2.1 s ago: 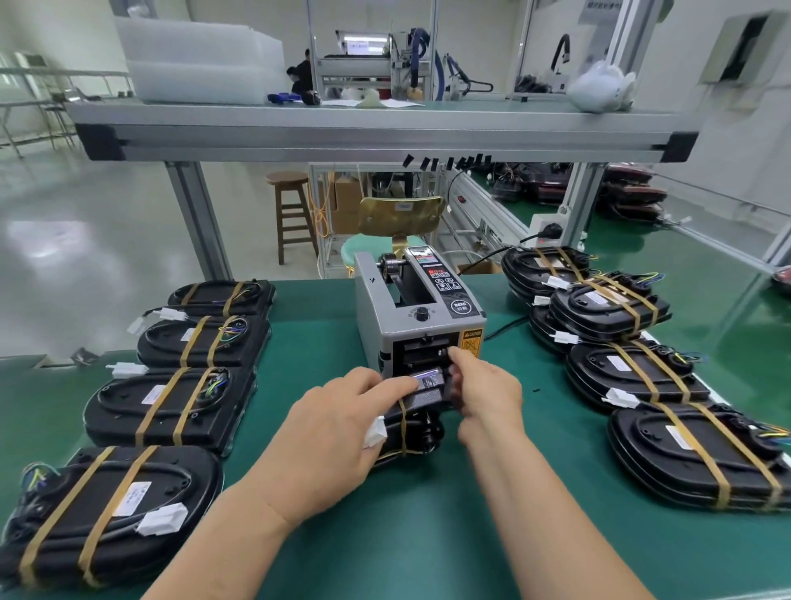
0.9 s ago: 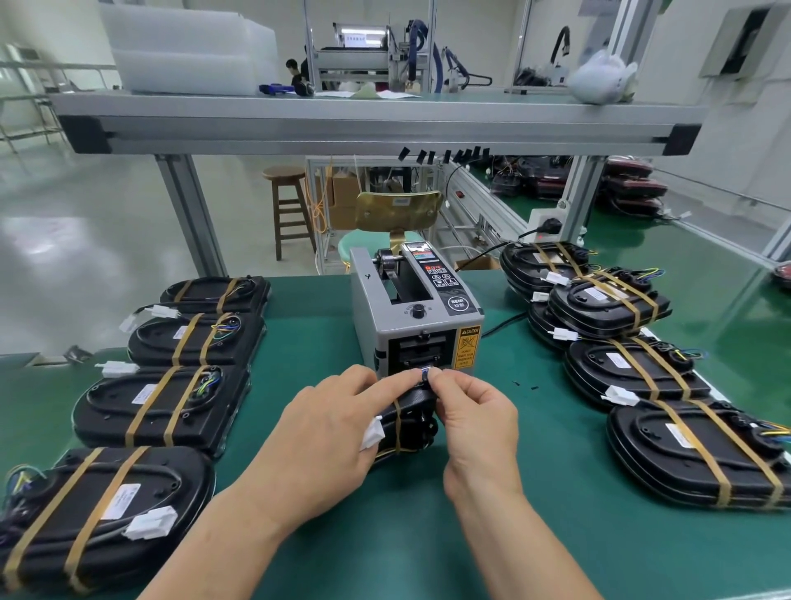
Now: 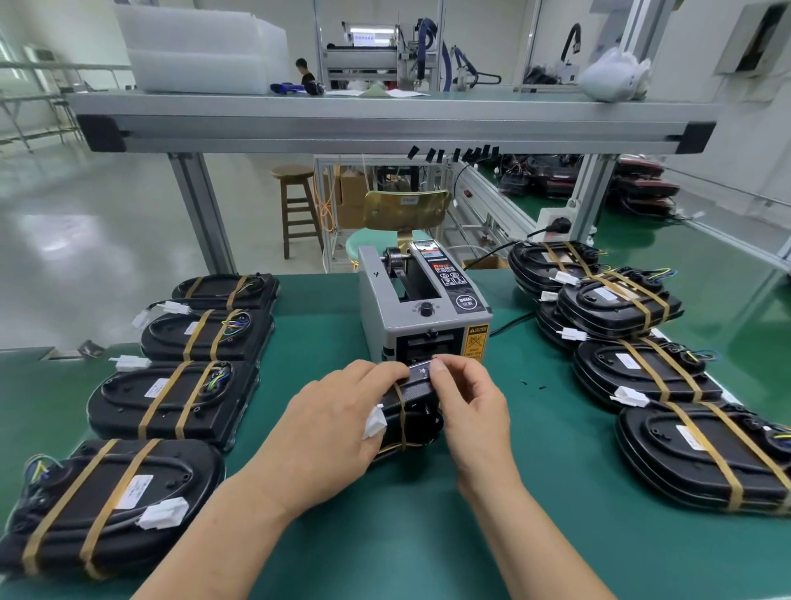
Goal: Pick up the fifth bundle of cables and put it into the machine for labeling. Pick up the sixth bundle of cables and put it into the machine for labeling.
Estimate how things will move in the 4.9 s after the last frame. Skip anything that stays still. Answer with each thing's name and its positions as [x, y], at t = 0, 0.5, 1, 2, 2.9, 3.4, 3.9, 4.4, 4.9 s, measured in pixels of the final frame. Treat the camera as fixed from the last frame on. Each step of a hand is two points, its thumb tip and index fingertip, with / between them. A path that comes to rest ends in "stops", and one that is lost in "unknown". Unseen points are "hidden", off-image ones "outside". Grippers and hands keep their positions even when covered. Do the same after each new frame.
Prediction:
black rubber-banded lamp unit with cable: [398, 413] [353, 409] [259, 313] [234, 285] [224, 273] stops
black rubber-banded lamp unit with cable: [617, 303] [617, 303] [617, 303] [617, 303] [617, 303] [606, 302] [605, 304] [609, 320] [485, 375]
left hand: [386, 413]/[410, 357] [324, 430]/[307, 394] [201, 291]/[191, 290] [169, 255]/[181, 272] [505, 260]/[516, 242] [572, 293]/[576, 293] [580, 299]/[584, 292] [598, 383]/[585, 365] [455, 366]/[398, 310]
right hand: [434, 361]/[427, 361] [384, 432]/[408, 380] [273, 305]/[317, 283] [248, 261]/[268, 273] [504, 269]/[494, 262] [654, 275]/[669, 264] [637, 276]/[663, 279] [628, 288]/[694, 230] [505, 378]/[539, 272]

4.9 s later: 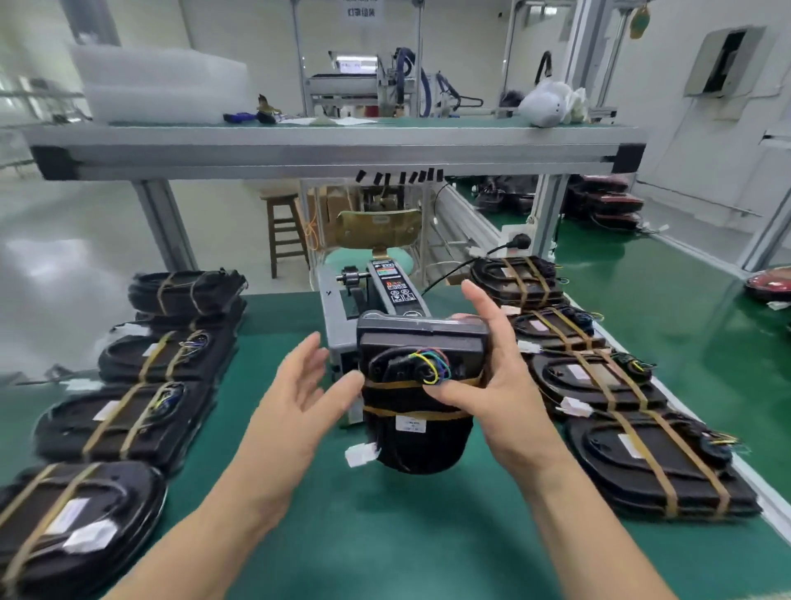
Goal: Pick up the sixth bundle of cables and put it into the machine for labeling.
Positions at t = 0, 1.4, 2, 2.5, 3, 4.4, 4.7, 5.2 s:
black rubber-banded lamp unit with cable: [419, 391] [302, 409] [326, 408] [344, 406] [361, 412] [349, 413] [330, 413] [307, 428]
left hand: [370, 383]/[329, 330] [231, 403]/[241, 346] [264, 406]/[277, 361] [301, 396]/[311, 357] [317, 394]/[337, 356] [309, 390]/[322, 353] [313, 364]/[315, 362] [302, 374]/[308, 373]
right hand: [427, 393]/[457, 290] [388, 366]/[383, 376] [378, 370]/[378, 377] [333, 345]/[326, 348] [356, 356]/[347, 362] [316, 361]/[365, 325] [384, 348]/[377, 343] [386, 375]/[382, 377]

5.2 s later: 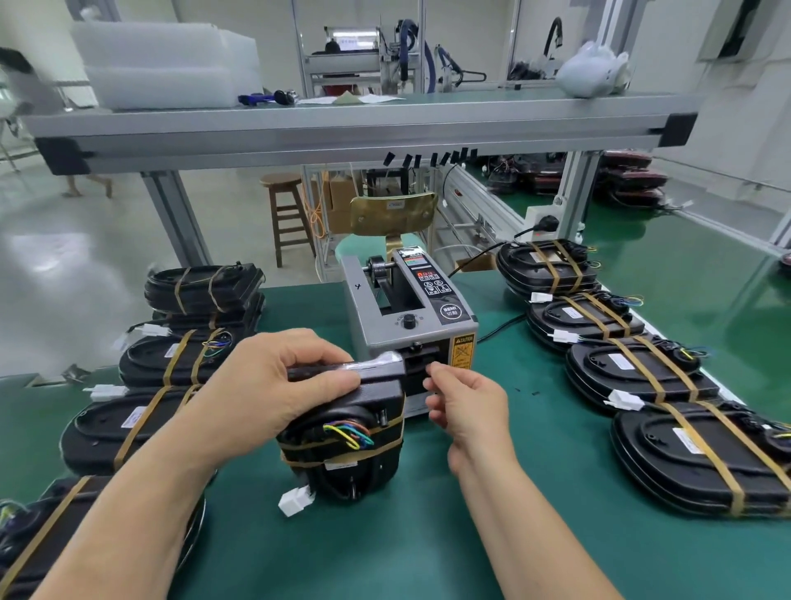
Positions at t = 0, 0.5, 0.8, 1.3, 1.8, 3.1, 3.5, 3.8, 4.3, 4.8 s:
black rubber-banded lamp unit with cable: [347, 426] [347, 427] [343, 424] [398, 416] [409, 425] [415, 429] [414, 431] [396, 430] [356, 442] [350, 442]
left hand: [359, 378]/[362, 376] [363, 375]/[378, 359] [377, 405]/[365, 364] [412, 421]/[382, 379] [406, 432]/[376, 396] [353, 415]/[370, 409] [354, 421]/[365, 415] [340, 427]/[341, 415] [287, 411]/[294, 409] [332, 414]/[323, 403]
right hand: [429, 370]/[426, 373] [423, 368]/[417, 369] [424, 368]/[425, 376] [428, 362]/[423, 370] [388, 397]/[386, 406] [375, 413]/[374, 435] [385, 421]/[393, 422] [472, 366]/[470, 353] [424, 379]/[422, 373] [421, 359]/[418, 368]

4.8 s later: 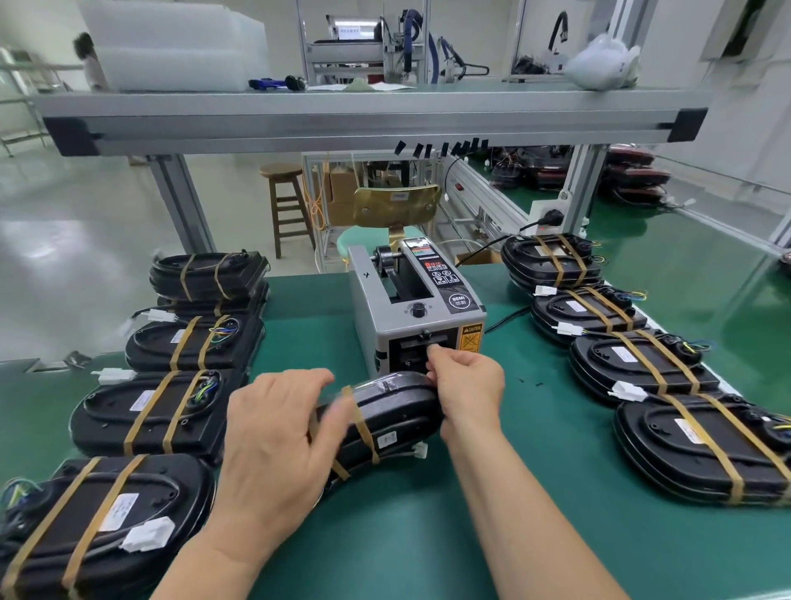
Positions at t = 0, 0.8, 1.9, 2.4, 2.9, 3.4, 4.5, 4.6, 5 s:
black rubber-banded lamp unit with cable: [361, 427] [384, 417] [392, 421] [395, 419] [389, 420] [404, 397] [354, 409] stops
left hand: [344, 398]/[334, 389] [371, 432]/[360, 379] [377, 429]/[384, 380] [381, 421]/[382, 385] [384, 417]/[398, 381] [385, 412]/[378, 339] [375, 422]/[361, 369] stops
right hand: [428, 348]/[425, 357] [397, 364]/[392, 383] [398, 375]/[396, 392] [422, 355]/[435, 366] [446, 376]/[438, 376] [413, 419]/[425, 365] [425, 350]/[427, 355] [428, 358]/[429, 354] [431, 354]/[429, 354]

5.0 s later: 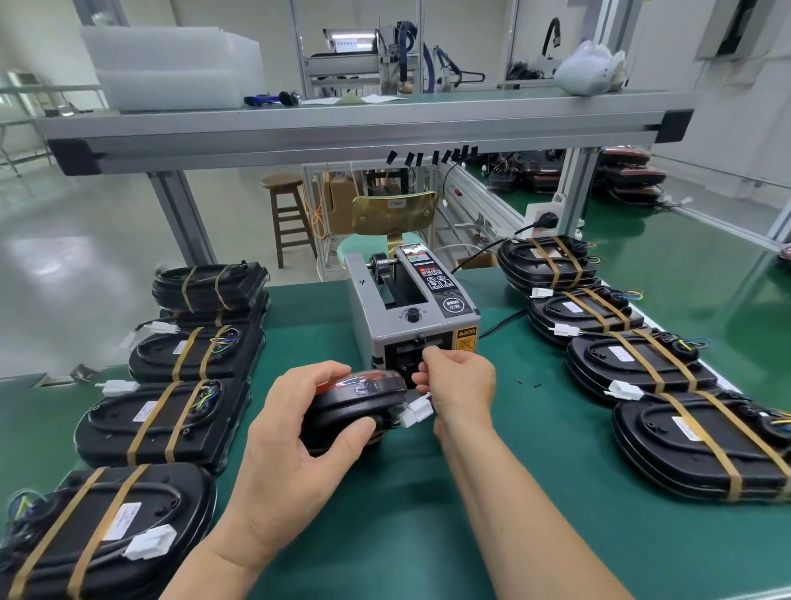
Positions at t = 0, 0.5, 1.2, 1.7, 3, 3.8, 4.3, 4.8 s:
black rubber-banded lamp unit with cable: [349, 413] [351, 407] [351, 410] [354, 407] [363, 410] [408, 415] [393, 419] [375, 427]
left hand: [368, 426]/[352, 374] [369, 410]/[355, 359] [365, 411]/[359, 371] [362, 413]/[356, 372] [333, 393]/[296, 342] [366, 447]/[362, 382] [347, 452]/[350, 391] [334, 460]/[327, 404]
right hand: [428, 358]/[425, 358] [387, 370]/[384, 380] [369, 371]/[368, 372] [389, 362]/[392, 370] [379, 448]/[387, 377] [430, 364]/[421, 357] [431, 358]/[436, 359] [424, 352]/[428, 354]

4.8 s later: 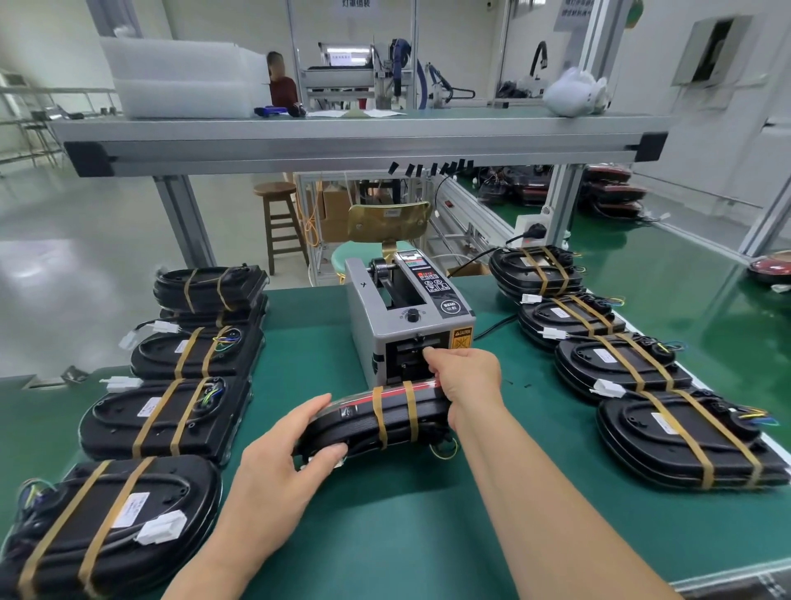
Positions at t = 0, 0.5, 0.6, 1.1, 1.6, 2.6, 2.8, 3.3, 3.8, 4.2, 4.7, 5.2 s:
black rubber-banded lamp unit with cable: [377, 421] [372, 419] [373, 423] [372, 421] [392, 422] [408, 420] [408, 421] [409, 420] [405, 423] [407, 424] [408, 420] [395, 413]
left hand: [338, 452]/[331, 398] [333, 452]/[327, 402] [332, 456]/[329, 403] [334, 453]/[328, 401] [351, 456]/[348, 402] [384, 449]/[376, 404] [382, 451]/[384, 406] [381, 453]/[386, 410] [383, 448]/[385, 411] [381, 450]/[386, 412] [377, 444]/[388, 402] [356, 421]/[369, 391]
right hand: [422, 351]/[426, 353] [428, 352]/[432, 359] [430, 357]/[433, 362] [419, 353]/[423, 353] [427, 354]/[429, 356] [399, 417]/[395, 428] [399, 417]/[396, 430] [399, 416]/[398, 432] [400, 393]/[395, 393] [384, 394]/[385, 406] [434, 362]/[433, 361] [439, 361]/[440, 365]

